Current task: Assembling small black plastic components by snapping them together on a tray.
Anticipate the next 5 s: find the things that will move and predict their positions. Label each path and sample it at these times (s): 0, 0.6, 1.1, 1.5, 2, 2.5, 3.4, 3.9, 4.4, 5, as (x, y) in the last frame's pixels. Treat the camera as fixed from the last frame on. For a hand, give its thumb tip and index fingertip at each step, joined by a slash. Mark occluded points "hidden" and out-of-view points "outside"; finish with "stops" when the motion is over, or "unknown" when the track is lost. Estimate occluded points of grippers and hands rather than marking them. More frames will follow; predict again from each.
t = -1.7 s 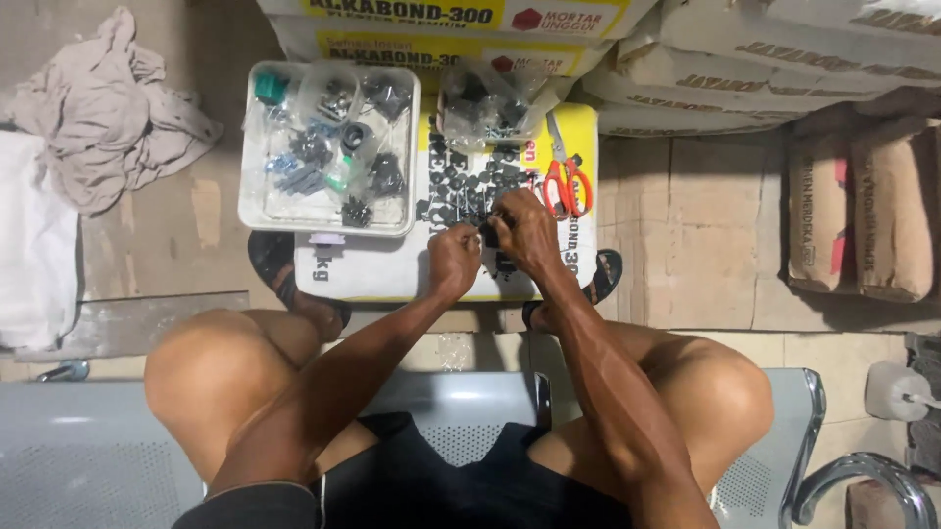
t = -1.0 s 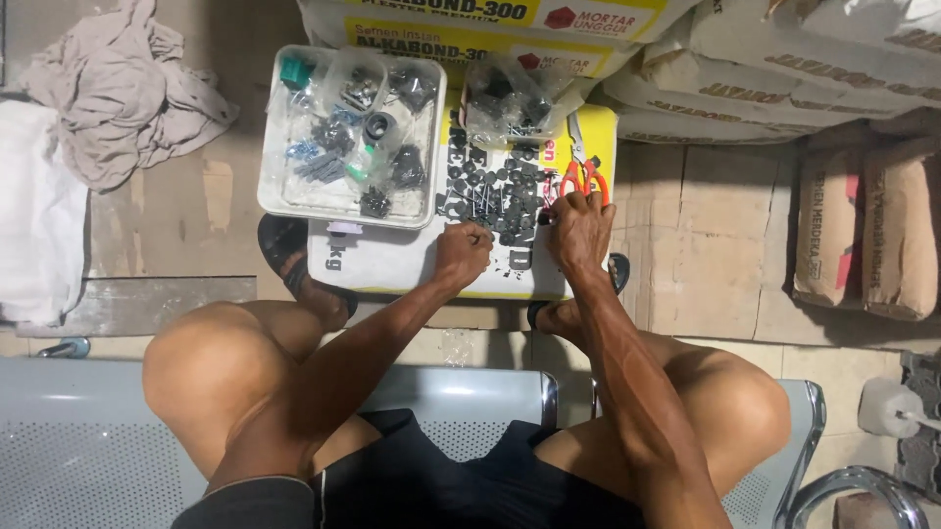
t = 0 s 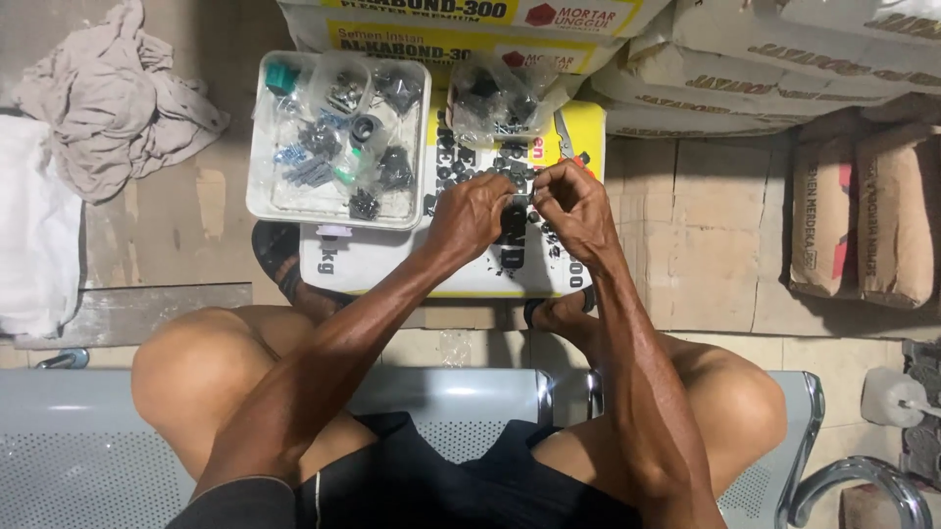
small black plastic piece: (532, 198) (524, 206) (518, 212) (537, 191) (530, 212) (528, 211) hidden hidden hidden hidden
small black plastic piece: hidden hidden hidden hidden hidden hidden hidden hidden (535, 181) (532, 206)
left hand: (504, 197)/(511, 196) (502, 206)/(502, 216) (510, 211)/(506, 221) (506, 194)/(516, 198) (517, 214)/(524, 221) (519, 212)/(524, 202) (497, 239)/(497, 238) (512, 207)/(510, 217) (526, 198)/(533, 194) (515, 205)/(531, 205)
right hand: (535, 199)/(534, 187) (534, 214)/(530, 205) (523, 214)/(522, 210) (545, 197)/(542, 184) (534, 216)/(533, 213) (519, 217)/(529, 212) (516, 196)/(519, 190) (537, 183)/(538, 176) (545, 176)/(548, 164) (535, 215)/(537, 200)

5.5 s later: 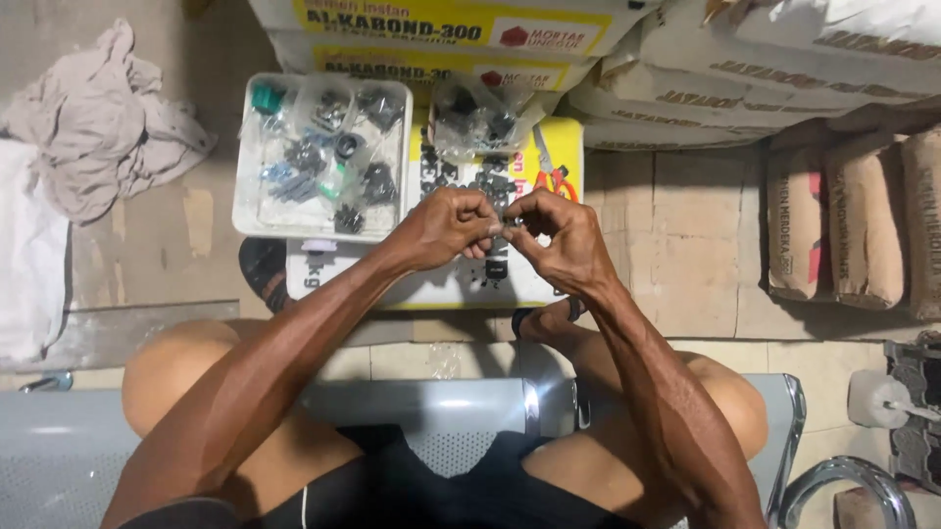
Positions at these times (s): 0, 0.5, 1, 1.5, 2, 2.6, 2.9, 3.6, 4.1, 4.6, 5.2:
small black plastic piece: (504, 223) (508, 217) (506, 197) hidden hidden hidden hidden hidden hidden hidden hidden
left hand: (495, 228)/(495, 232) (501, 213)/(505, 221) (503, 194)/(505, 190) (487, 196)/(488, 206) (477, 263)/(476, 269) (463, 260)/(459, 262) (466, 260)/(459, 262) (495, 206)/(498, 200) (492, 209)/(497, 218) (504, 205)/(501, 210) (472, 233)/(471, 242)
right hand: (506, 232)/(507, 212) (515, 225)/(516, 214) (508, 204)/(517, 190) (531, 217)/(539, 204) (481, 221)/(478, 209) (534, 202)/(531, 189) (529, 237)/(529, 228) (512, 198)/(510, 188) (513, 217)/(512, 206) (512, 224)/(519, 213) (502, 227)/(504, 219)

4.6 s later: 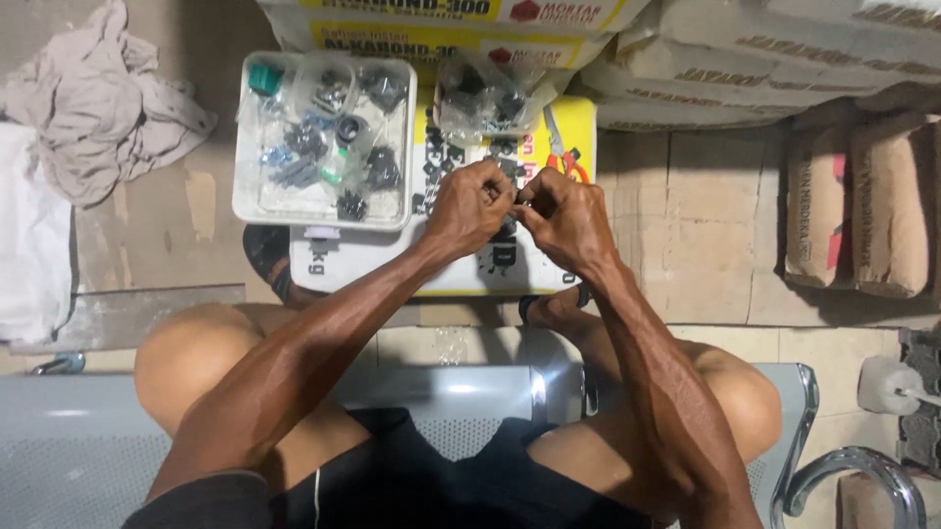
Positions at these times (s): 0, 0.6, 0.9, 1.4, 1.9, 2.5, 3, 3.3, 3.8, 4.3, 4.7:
small black plastic piece: hidden hidden hidden hidden hidden (520, 186) (502, 197) (509, 185) hidden hidden hidden
left hand: (509, 193)/(506, 198) (476, 220)/(475, 231) (455, 238)/(459, 248) (474, 242)/(476, 249) (487, 237)/(489, 233) (491, 194)/(495, 195) (493, 196)/(494, 197) (495, 184)/(496, 189) (484, 211)/(483, 218) (466, 253)/(463, 248) (465, 245)/(465, 242)
right hand: (518, 213)/(525, 202) (507, 215)/(509, 207) (485, 206)/(482, 207) (551, 206)/(542, 206) (545, 230)/(535, 226) (528, 188)/(521, 177) (508, 201)/(505, 197) (508, 193)/(514, 180) (531, 242)/(533, 227) (465, 211)/(462, 213) (543, 219)/(543, 216)

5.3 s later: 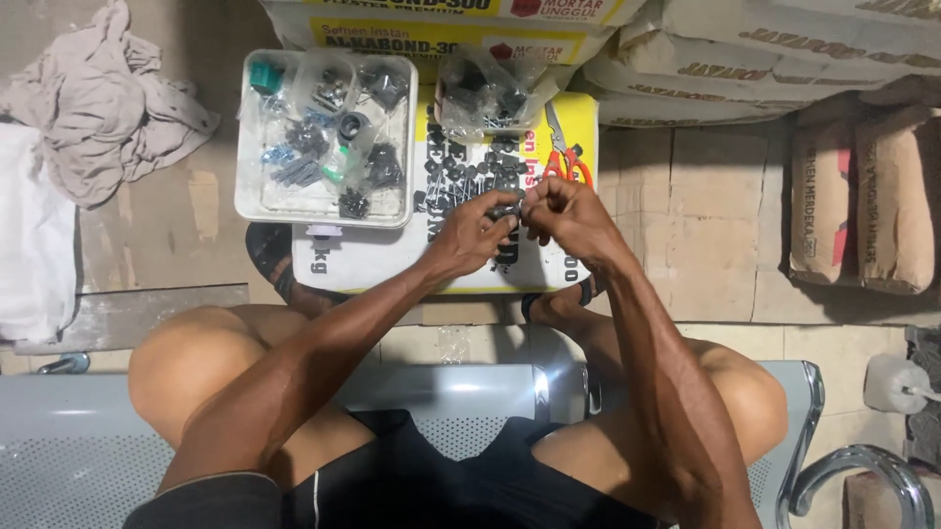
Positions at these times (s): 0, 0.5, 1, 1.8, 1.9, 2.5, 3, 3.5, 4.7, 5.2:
small black plastic piece: (522, 209) (518, 198) (514, 176) hidden hidden hidden hidden hidden hidden hidden
small black plastic piece: hidden hidden hidden hidden hidden hidden (534, 165) (498, 184) (489, 180) (508, 171)
left hand: (511, 221)/(520, 202) (500, 197)/(507, 209) (506, 174)/(506, 164) (457, 173)/(463, 165) (455, 176)/(463, 172) (477, 198)/(482, 199) (481, 187)/(487, 184) (470, 166)/(469, 157) (469, 167)/(468, 159) (498, 165)/(509, 161)
right hand: (531, 213)/(524, 205) (529, 197)/(521, 191) (514, 185)/(517, 173) (465, 213)/(464, 206) (467, 203)/(469, 196) (535, 189)/(535, 183) (537, 168)/(540, 160) (502, 189)/(502, 175) (493, 185)/(494, 175) (504, 183)/(509, 163)

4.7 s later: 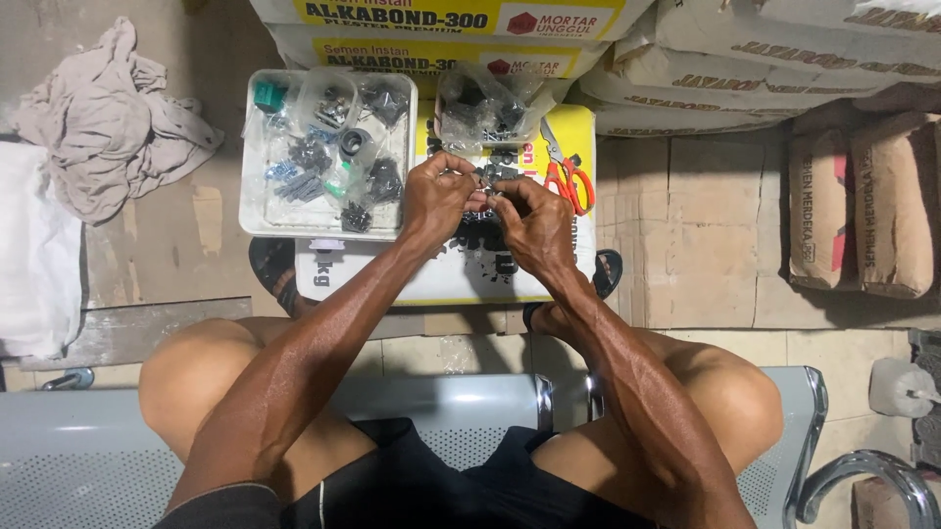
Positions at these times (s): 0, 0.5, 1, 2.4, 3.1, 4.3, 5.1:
small black plastic piece: (490, 191) (508, 183) hidden hidden hidden hidden hidden
left hand: (469, 179)/(469, 170) (498, 177)/(509, 172) (482, 210)/(486, 202) (459, 183)/(463, 183) (458, 175)/(463, 171) (491, 182)/(505, 174) (471, 187)/(475, 189)
right hand: (494, 196)/(495, 187) (504, 194)/(508, 175) (538, 211)/(543, 203) (501, 208)/(492, 200) (503, 197)/(498, 183) (511, 179)/(508, 154) (483, 223)/(484, 219)

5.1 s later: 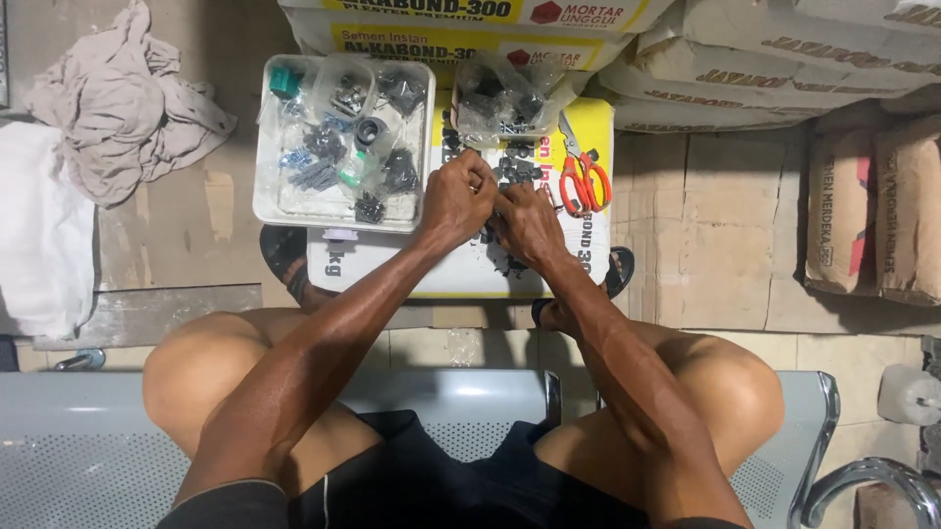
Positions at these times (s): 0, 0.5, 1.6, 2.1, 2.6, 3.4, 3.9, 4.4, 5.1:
small black plastic piece: hidden (516, 198) (495, 213) (498, 204) (523, 187) hidden hidden hidden hidden
left hand: (487, 181)/(492, 184) (482, 236)/(485, 239) (472, 188)/(473, 181) (485, 187)/(486, 182) (511, 184)/(522, 181) (488, 207)/(492, 207) (480, 212)/(486, 216) (492, 184)/(490, 187) (471, 182)/(469, 177)
right hand: (496, 218)/(498, 214) (519, 200)/(520, 197) (505, 224)/(503, 192) (505, 218)/(499, 197) (522, 195)/(524, 175) (522, 232)/(519, 233) (527, 242)/(521, 236) (502, 198)/(497, 197) (504, 216)/(501, 216)

